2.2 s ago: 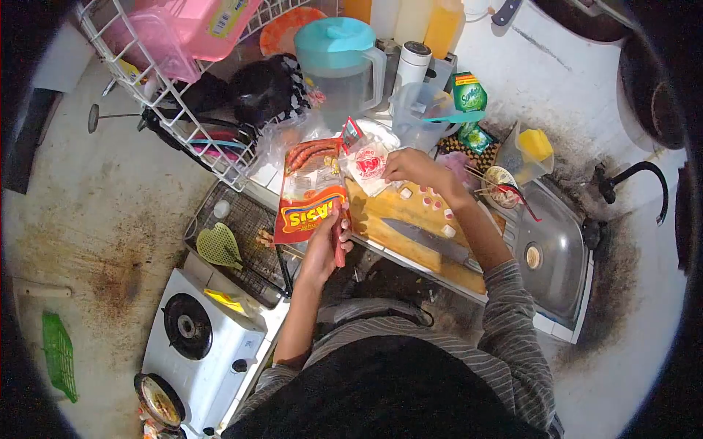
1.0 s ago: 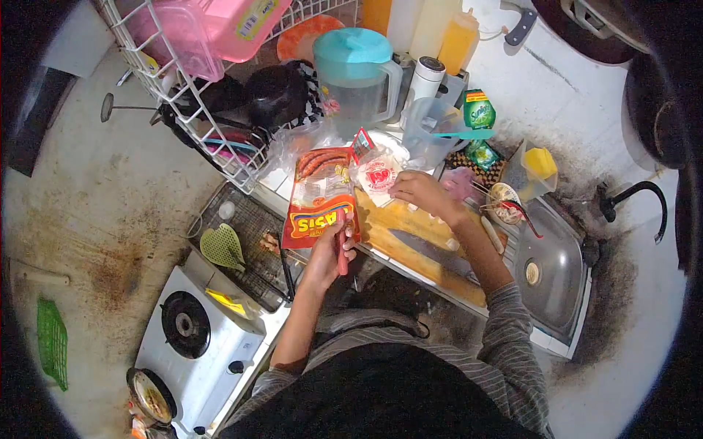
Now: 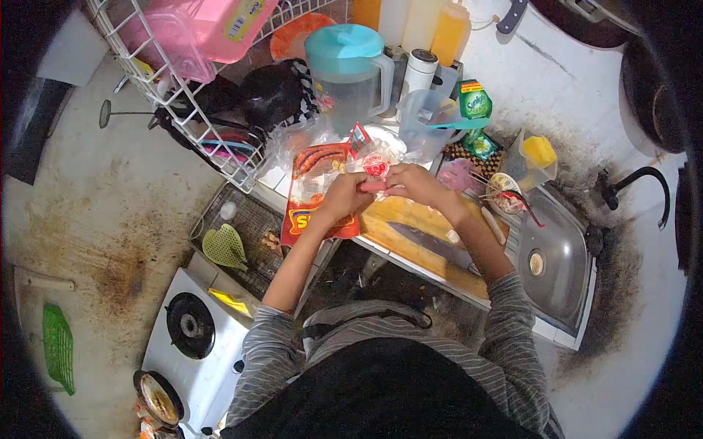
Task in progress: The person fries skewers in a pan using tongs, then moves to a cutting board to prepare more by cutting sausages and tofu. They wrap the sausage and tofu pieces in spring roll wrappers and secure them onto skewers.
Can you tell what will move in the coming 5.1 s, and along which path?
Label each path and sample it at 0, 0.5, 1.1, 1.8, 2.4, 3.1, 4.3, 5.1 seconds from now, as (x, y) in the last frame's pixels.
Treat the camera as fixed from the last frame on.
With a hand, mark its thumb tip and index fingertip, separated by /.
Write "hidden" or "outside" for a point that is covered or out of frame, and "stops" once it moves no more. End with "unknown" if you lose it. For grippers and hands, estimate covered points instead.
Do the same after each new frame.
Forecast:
pink sausage: (371, 187) (374, 172) (386, 224) (428, 238) (431, 232) (437, 234) (421, 233) (427, 226)
white spring roll wrapper: hidden hidden (439, 190) (455, 246) (450, 240) (443, 236) (426, 230) (441, 241)
left hand: (371, 197)/(375, 185) (377, 181)/(377, 170) (385, 207)/(393, 206) (428, 228)/(434, 226) (435, 228)/(437, 220) (433, 212)/(435, 196) (335, 210)/(316, 196) (428, 236)/(427, 226)
right hand: (389, 196)/(388, 188) (391, 181)/(391, 174) (454, 180)/(446, 179) (477, 239)/(461, 229) (454, 236)/(447, 226) (451, 226)/(440, 218) (435, 222)/(428, 212) (457, 231)/(439, 224)

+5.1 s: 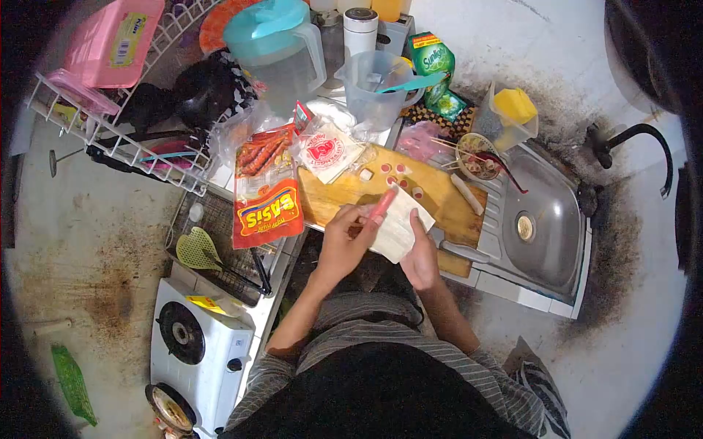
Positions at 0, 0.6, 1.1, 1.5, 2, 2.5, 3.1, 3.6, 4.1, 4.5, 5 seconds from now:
pink sausage: (379, 210) (369, 207) (387, 208) (402, 215) (397, 217) (396, 221) (395, 234) (388, 223) stops
white spring roll wrapper: (398, 225) (393, 229) (400, 221) (407, 226) (394, 229) (397, 233) (396, 241) (390, 230) (394, 230) (396, 240) (389, 235)
left hand: (380, 222)/(378, 210) (373, 217)/(367, 203) (384, 223)/(384, 197) (398, 226)/(417, 190) (378, 234)/(392, 215) (372, 234)/(388, 211) (372, 241)/(382, 225) (370, 230)/(375, 215) (374, 231)/(378, 216) (373, 234)/(379, 222) (368, 223)/(374, 211)
right hand: (416, 211)/(395, 204) (411, 216)/(389, 208) (431, 221)/(414, 201) (415, 227)/(409, 212) (410, 227)/(402, 213) (416, 233)/(410, 216) (418, 246)/(416, 228) (411, 237)/(409, 225) (411, 232)/(413, 220) (411, 238)/(412, 226) (407, 232)/(404, 222)

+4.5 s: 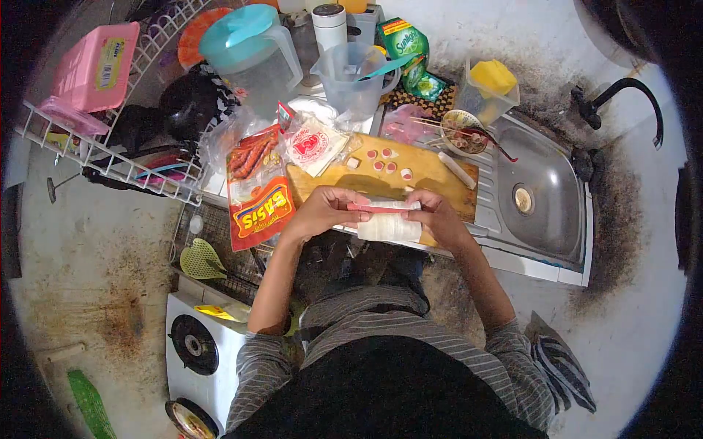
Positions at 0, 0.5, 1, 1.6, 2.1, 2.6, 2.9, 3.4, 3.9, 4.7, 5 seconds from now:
pink sausage: (383, 209) (378, 209) (373, 202) (369, 202) (368, 205) (367, 203) (368, 207) (361, 208) (363, 209) (358, 210) (365, 209)
white spring roll wrapper: (389, 222) (380, 218) (375, 212) (374, 214) (373, 216) (369, 214) (371, 216) (366, 218) (365, 213) (360, 214) (367, 213)
left hand: (364, 218)/(369, 205) (358, 208)/(363, 195) (354, 202)/(356, 187) (354, 211)/(356, 189) (355, 215)/(359, 193) (356, 214)/(362, 195) (359, 216)/(365, 200) (353, 218)/(355, 204) (354, 212)/(354, 203) (349, 204)/(353, 200) (365, 216)/(369, 215)
right hand: (403, 218)/(403, 207) (399, 213)/(394, 203) (392, 213)/(387, 201) (388, 211)/(378, 198) (382, 218)/(378, 201) (379, 215)/(377, 200) (380, 217)/(379, 202) (376, 218)/(371, 205) (373, 217)/(368, 206) (370, 226)/(369, 213) (372, 230)/(374, 214)

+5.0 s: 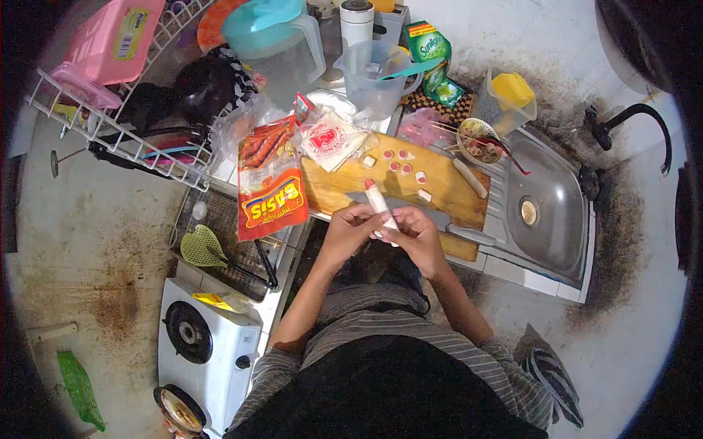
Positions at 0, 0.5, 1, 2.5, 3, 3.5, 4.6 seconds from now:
pink sausage: (380, 209) (378, 210) (365, 184) (375, 193) hidden hidden hidden
white spring roll wrapper: (382, 213) (378, 217) (362, 187) (373, 195) (373, 195) (352, 204) (392, 204)
large steel kitchen knife: (435, 218) (435, 218) (427, 221) (428, 242) (435, 245) (442, 242) (436, 209)
left hand: (380, 216)/(383, 215) (377, 208)/(385, 206) (358, 197)/(357, 188) (372, 200)/(370, 193) (369, 206)/(368, 191) (347, 188)/(354, 189) (381, 195)/(387, 183)
right hand: (386, 230)/(389, 214) (392, 241)/(397, 225) (458, 249)/(462, 232) (455, 282)/(464, 274) (472, 272)/(474, 277) (478, 269)/(480, 273) (402, 230)/(407, 210)

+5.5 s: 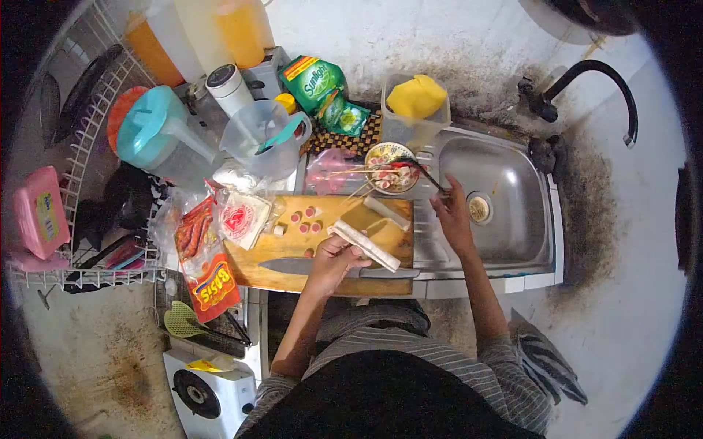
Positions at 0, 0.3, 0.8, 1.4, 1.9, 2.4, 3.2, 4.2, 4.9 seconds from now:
white spring roll wrapper: (366, 246) (386, 230) (387, 213) (394, 205) (415, 196) (425, 203) (398, 175) (399, 190) (403, 190)
red plastic spoon: (424, 172) (418, 159) (413, 155) (430, 149) (466, 171) (461, 185) (471, 196) (474, 163) (417, 161)
left hand: (355, 246)/(362, 232) (379, 234)/(383, 225) (382, 219)/(384, 207) (389, 207)/(394, 194) (410, 199)/(413, 189) (410, 197)/(417, 188) (390, 174)/(398, 168) (387, 189)/(396, 180) (394, 186)/(402, 177)
right hand: (435, 196)/(443, 181) (424, 161)/(427, 156) (426, 138)/(422, 144) (458, 142)/(450, 145) (531, 170)/(510, 171) (482, 220)/(481, 210) (487, 233)/(484, 230) (505, 172)/(495, 179) (440, 172)/(448, 161)

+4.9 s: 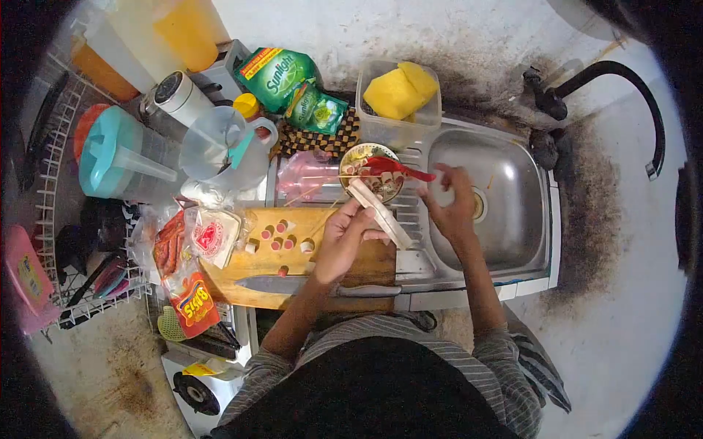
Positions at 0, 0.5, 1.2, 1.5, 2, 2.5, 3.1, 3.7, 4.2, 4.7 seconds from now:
white spring roll wrapper: (380, 213) (392, 213) (403, 223) (397, 218) (408, 228) (411, 229) (409, 227) (408, 227) (394, 225) (400, 239)
left hand: (369, 210)/(379, 196) (389, 218)/(393, 204) (386, 211)/(391, 200) (385, 208)/(393, 202) (386, 211)/(398, 208) (396, 221)/(402, 207) (374, 204)/(397, 205) (392, 224)/(400, 210) (399, 233)/(402, 214) (399, 252)/(408, 231)
right hand: (425, 186)/(437, 173) (403, 237)/(409, 220) (414, 247)/(417, 224) (412, 249)/(414, 232) (423, 252)/(426, 238) (426, 254)/(429, 238) (427, 251)/(428, 235) (422, 250)/(428, 234) (420, 249)/(427, 233) (401, 289)/(412, 219)

